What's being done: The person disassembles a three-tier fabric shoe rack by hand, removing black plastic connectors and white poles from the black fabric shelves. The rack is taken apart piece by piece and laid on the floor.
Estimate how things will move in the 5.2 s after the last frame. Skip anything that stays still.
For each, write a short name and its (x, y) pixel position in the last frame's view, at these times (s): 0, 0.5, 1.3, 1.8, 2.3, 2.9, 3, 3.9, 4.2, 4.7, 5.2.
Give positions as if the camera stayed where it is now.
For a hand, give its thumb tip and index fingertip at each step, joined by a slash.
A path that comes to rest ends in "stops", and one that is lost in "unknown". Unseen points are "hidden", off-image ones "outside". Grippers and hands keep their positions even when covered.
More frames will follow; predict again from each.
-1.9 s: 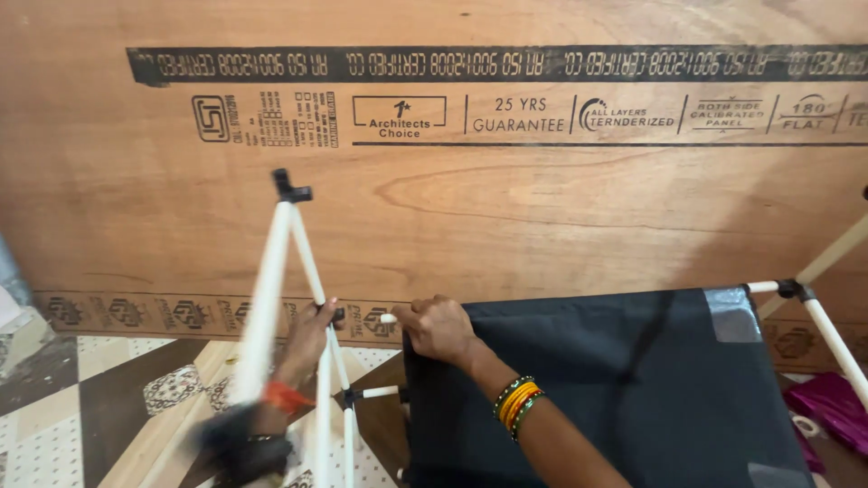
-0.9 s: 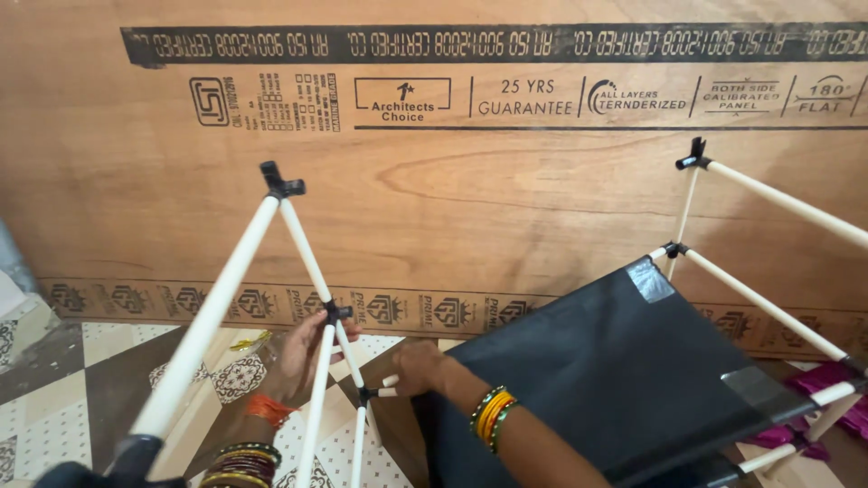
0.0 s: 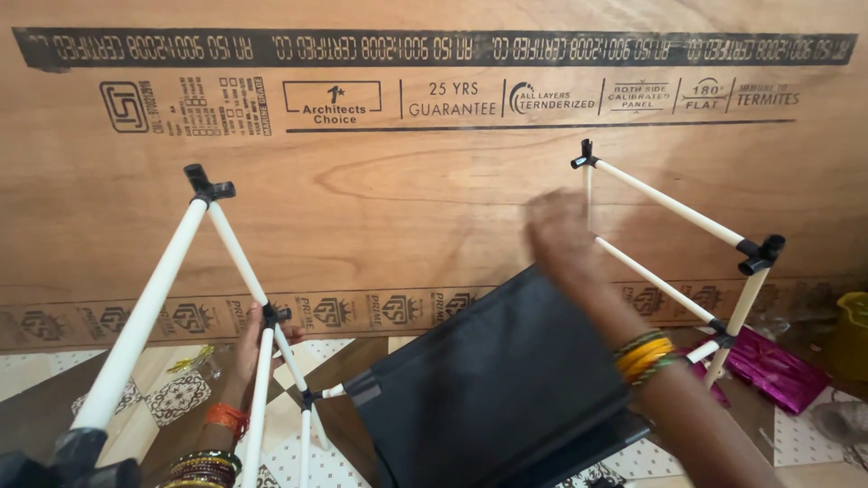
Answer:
white pole side frame with black connectors: (259, 386) (273, 394) (164, 403) (233, 397) (264, 399) (191, 438) stops
white pole side frame with black connectors: (658, 282) (620, 278) (592, 272) (608, 272) (577, 275) (572, 278) (572, 279) (518, 294) (512, 292) stops
black fabric shelf with white poles: (495, 380) (495, 380) (495, 380) (495, 380) (495, 380) (495, 380) (434, 379) (373, 394) (367, 392) (364, 391) (361, 386)
left hand: (250, 307)/(282, 322) (289, 317)/(293, 334) (187, 322)/(196, 331) (222, 321)/(225, 327) (251, 323)/(244, 342) (521, 476)/(473, 447) outside/(550, 484) (528, 368)/(528, 355) (527, 357)/(511, 351) (516, 347)/(514, 347) (506, 330)/(501, 321)
right hand: (537, 224)/(541, 206) (624, 203)/(624, 205) (613, 176)/(609, 175) (635, 174)/(632, 170) (591, 213)/(592, 208) (583, 245)/(575, 174) (620, 267)/(598, 182) (517, 313)/(520, 315) (515, 317)/(520, 310) (520, 310)/(516, 312) (493, 294)/(499, 298)

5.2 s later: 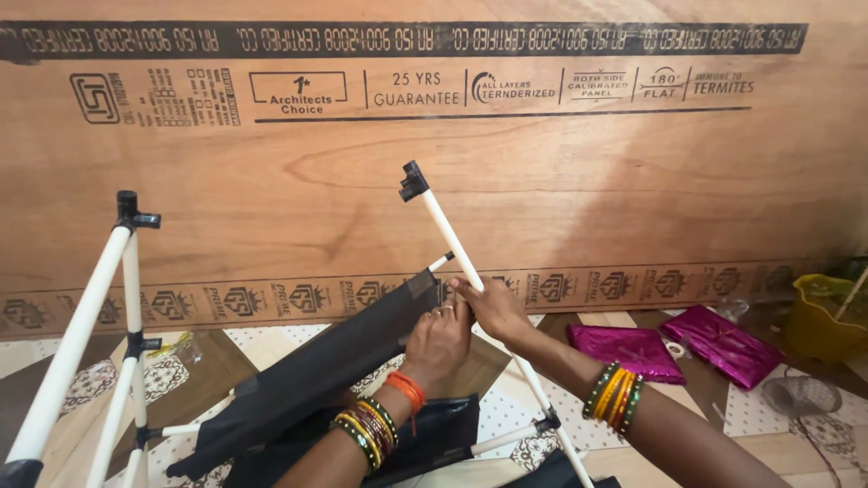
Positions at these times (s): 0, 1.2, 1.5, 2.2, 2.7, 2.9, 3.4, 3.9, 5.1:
white pole side frame with black connectors: (471, 275) (452, 278) (459, 278) (445, 285) (451, 304) (460, 310) (463, 313) (488, 328) (504, 326)
black fabric shelf with white poles: (325, 373) (305, 390) (318, 392) (319, 390) (325, 401) (332, 392) (325, 382) (310, 395) (311, 393)
left hand: (464, 316)/(460, 308) (475, 341)/(475, 345) (469, 335)/(472, 335) (485, 371)/(475, 371) (477, 431)/(468, 418) (443, 354)/(444, 352) (408, 281)/(397, 278) (429, 281)/(419, 282) (435, 284)/(422, 281)
right hand: (452, 281)/(460, 285) (462, 303)/(473, 319) (462, 291)/(477, 306) (471, 315)/(471, 320) (484, 344)/(474, 347) (511, 320)/(490, 310) (451, 304)/(458, 285) (422, 268)/(426, 269) (432, 266)/(440, 269)

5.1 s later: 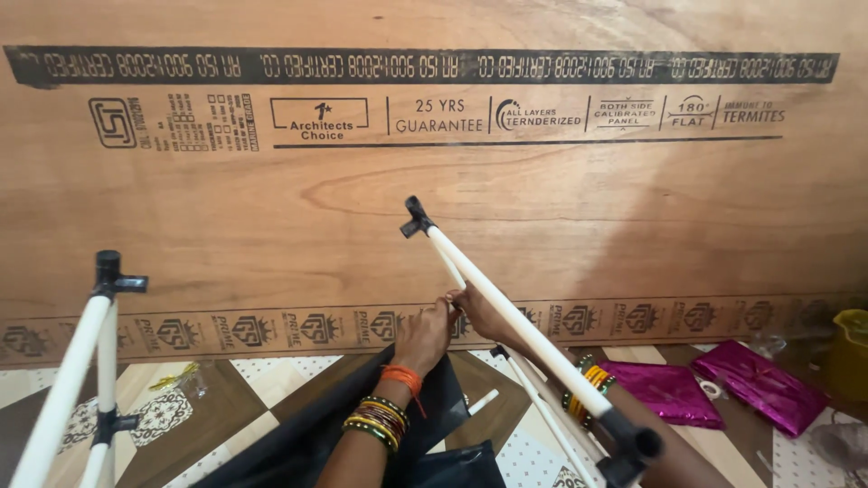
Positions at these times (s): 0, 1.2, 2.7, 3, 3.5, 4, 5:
white pole side frame with black connectors: (529, 359) (534, 370) (507, 362) (498, 355) (510, 363) (510, 352) (499, 344)
black fabric shelf with white poles: (325, 431) (336, 439) (409, 456) (407, 438) (438, 476) (393, 468) (416, 477)
left hand: (456, 314)/(441, 310) (456, 314)/(445, 312) (371, 446)/(367, 442) (386, 398)/(382, 391) (411, 462)/(415, 445) outside/(398, 467) (427, 473)/(417, 465)
right hand: (453, 294)/(461, 297) (456, 297)/(474, 305) (471, 347)/(468, 343) (472, 340)/(467, 340) (474, 337)/(472, 333) (478, 332)/(472, 324) (521, 385)/(506, 373)

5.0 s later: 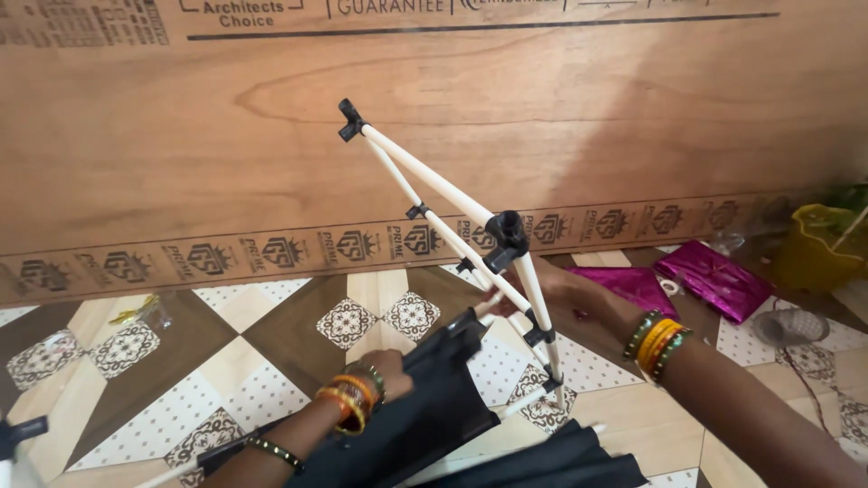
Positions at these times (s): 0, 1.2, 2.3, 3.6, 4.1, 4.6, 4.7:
white pole side frame with black connectors: (471, 259) (429, 234) (403, 232) (395, 216) (381, 214) (371, 149) (364, 180)
black fabric shelf with white poles: (387, 393) (485, 469) (493, 434) stops
black fabric shelf with white poles: (393, 441) (393, 441) (328, 440) (335, 435) stops
left hand: (403, 386)/(393, 379) (486, 476)/(464, 440) (496, 361)/(481, 367) (308, 258)/(263, 248) (265, 212)/(281, 237) (247, 162)/(269, 194) (260, 208)/(281, 230)
right hand: (493, 298)/(478, 287) (488, 317)/(516, 335) (483, 333)/(489, 347) (499, 281)/(508, 319) (481, 264)/(492, 296) (479, 204)/(488, 234) (480, 218)/(489, 234)

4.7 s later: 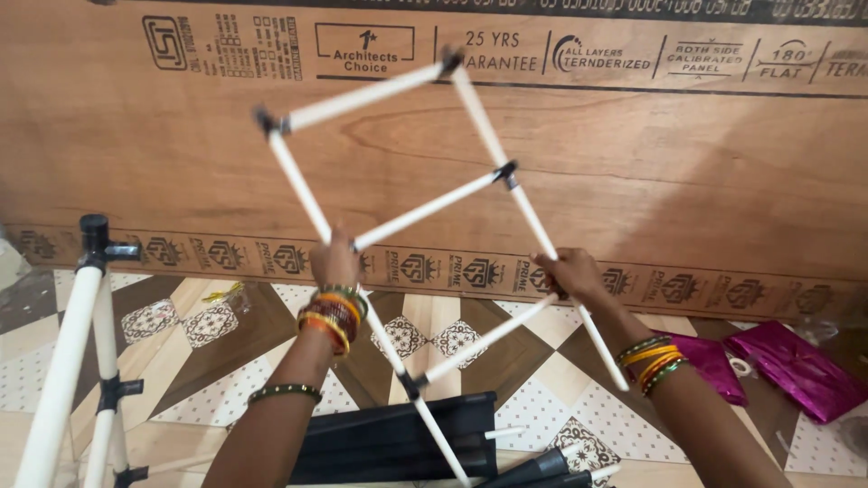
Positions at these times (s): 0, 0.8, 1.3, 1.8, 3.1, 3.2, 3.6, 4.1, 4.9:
white pole side frame with black connectors: (431, 207) (451, 307) (449, 295) (458, 316) (442, 314) (431, 320) (401, 367) (398, 365) (380, 351)
left hand: (339, 221)/(353, 243) (376, 311)/(381, 331) (363, 299)/(376, 324) (372, 310)/(382, 331) (365, 299)/(372, 325) (366, 306)/(374, 329) (343, 360)/(352, 382) (345, 354)/(329, 368) (361, 437)/(357, 465)
right hand: (536, 257)/(543, 274) (389, 337)/(381, 321) (394, 323)/(388, 317) (387, 342)/(388, 339) (392, 339)/(394, 329) (394, 345)/(382, 326) (448, 341)/(434, 309) (430, 454)/(406, 416) (388, 470)/(380, 461)

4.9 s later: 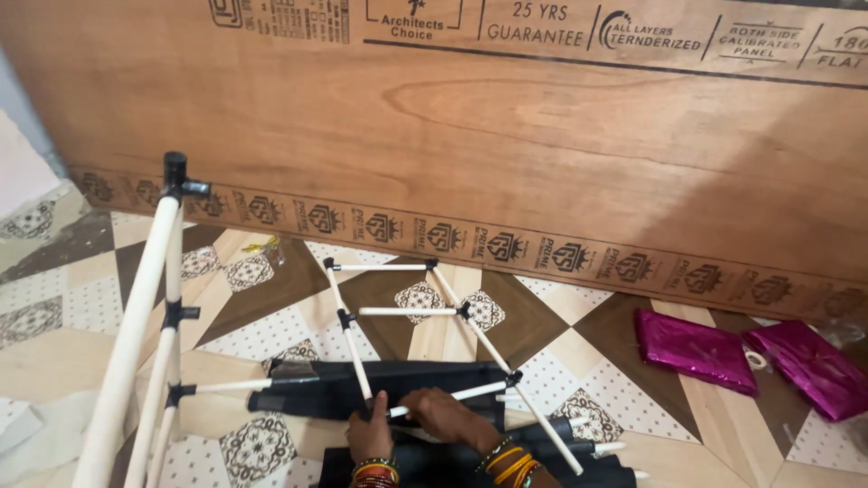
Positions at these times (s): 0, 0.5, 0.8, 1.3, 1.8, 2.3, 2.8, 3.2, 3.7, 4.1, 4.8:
white pole side frame with black connectors: (407, 312) (420, 323) (422, 319) (442, 320) (445, 321) (447, 322) (440, 324) (416, 312) (416, 324) (419, 325) (424, 330)
left hand: (383, 388)/(378, 413) (393, 392)/(381, 410) (396, 390)/(399, 406) (399, 384)/(395, 399) (408, 395)/(394, 397) (400, 395)/(389, 403) (384, 396)/(373, 402) (359, 396)/(356, 402) (389, 391)/(381, 403) (401, 399)/(375, 397) (468, 397)/(463, 382)
right hand: (406, 419)/(399, 410) (410, 433)/(406, 427) (404, 423)/(403, 411) (400, 426)/(408, 421) (405, 433)/(405, 430) (395, 431)/(393, 423) (385, 427)/(385, 426) (402, 431)/(400, 413) (399, 413)/(399, 399) (403, 394)/(395, 378) (508, 356)/(509, 347)

